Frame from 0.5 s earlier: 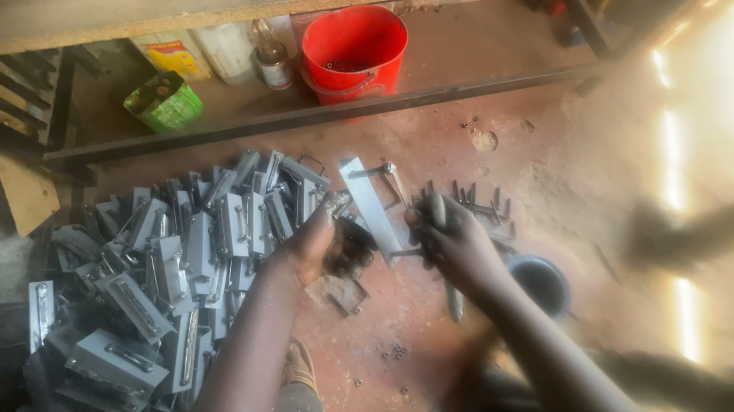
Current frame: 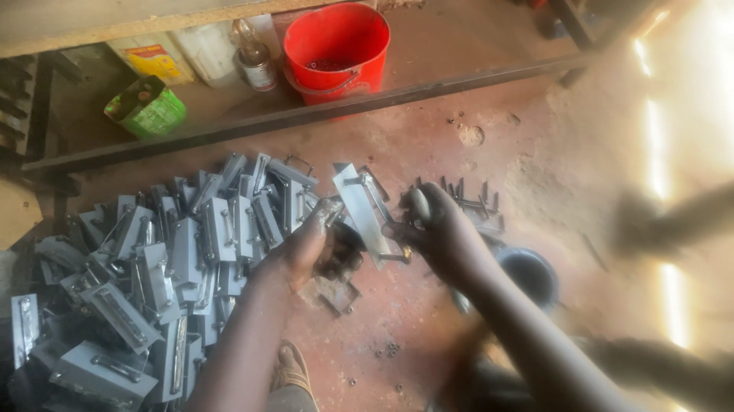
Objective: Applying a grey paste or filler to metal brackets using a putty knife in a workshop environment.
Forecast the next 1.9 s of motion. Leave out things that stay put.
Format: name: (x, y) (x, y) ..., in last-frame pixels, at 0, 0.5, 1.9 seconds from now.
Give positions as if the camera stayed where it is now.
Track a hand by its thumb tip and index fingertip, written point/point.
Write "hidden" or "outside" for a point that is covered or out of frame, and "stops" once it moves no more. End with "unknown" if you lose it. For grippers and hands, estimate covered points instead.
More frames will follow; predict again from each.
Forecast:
grey metal bracket with handle and bolts: (364, 213) (363, 213) (383, 214)
left hand: (340, 195)/(371, 249) (341, 197)/(371, 248) (352, 205)/(349, 239)
right hand: (387, 230)/(403, 206) (380, 241)/(385, 215) (386, 238)/(398, 235)

